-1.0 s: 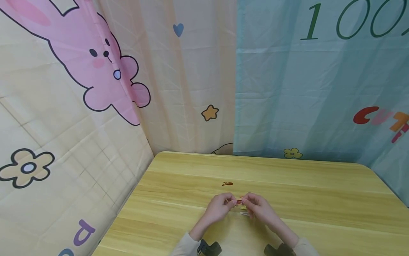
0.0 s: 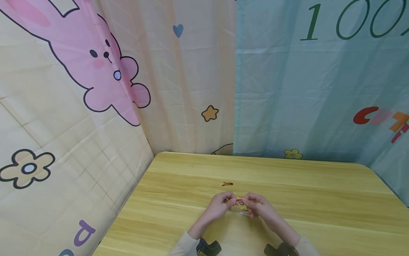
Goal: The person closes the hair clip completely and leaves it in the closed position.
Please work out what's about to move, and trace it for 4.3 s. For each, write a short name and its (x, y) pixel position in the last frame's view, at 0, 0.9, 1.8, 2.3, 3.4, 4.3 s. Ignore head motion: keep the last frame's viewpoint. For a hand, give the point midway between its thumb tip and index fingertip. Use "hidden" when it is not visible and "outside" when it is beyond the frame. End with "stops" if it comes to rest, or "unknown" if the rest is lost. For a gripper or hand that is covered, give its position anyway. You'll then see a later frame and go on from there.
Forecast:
red snap hair clip: (239, 201) (240, 201) (239, 200) (240, 198) (245, 191) (245, 193)
right hand: (241, 204) (241, 204) (242, 202) (245, 200) (251, 192) (252, 194)

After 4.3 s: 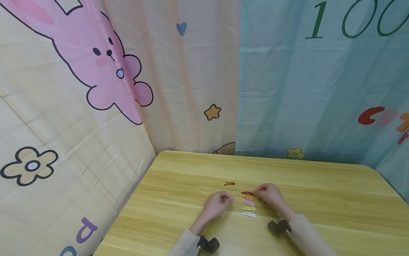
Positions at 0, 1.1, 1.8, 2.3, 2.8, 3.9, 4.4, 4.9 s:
red snap hair clip: (230, 183) (230, 184) (230, 184) (230, 183) (228, 183) (238, 193) (241, 198) (241, 201)
left hand: (232, 201) (224, 186) (225, 187) (224, 187) (223, 187) (230, 198) (234, 203) (236, 205)
right hand: (254, 194) (256, 201) (252, 203) (251, 204) (250, 205) (245, 205) stops

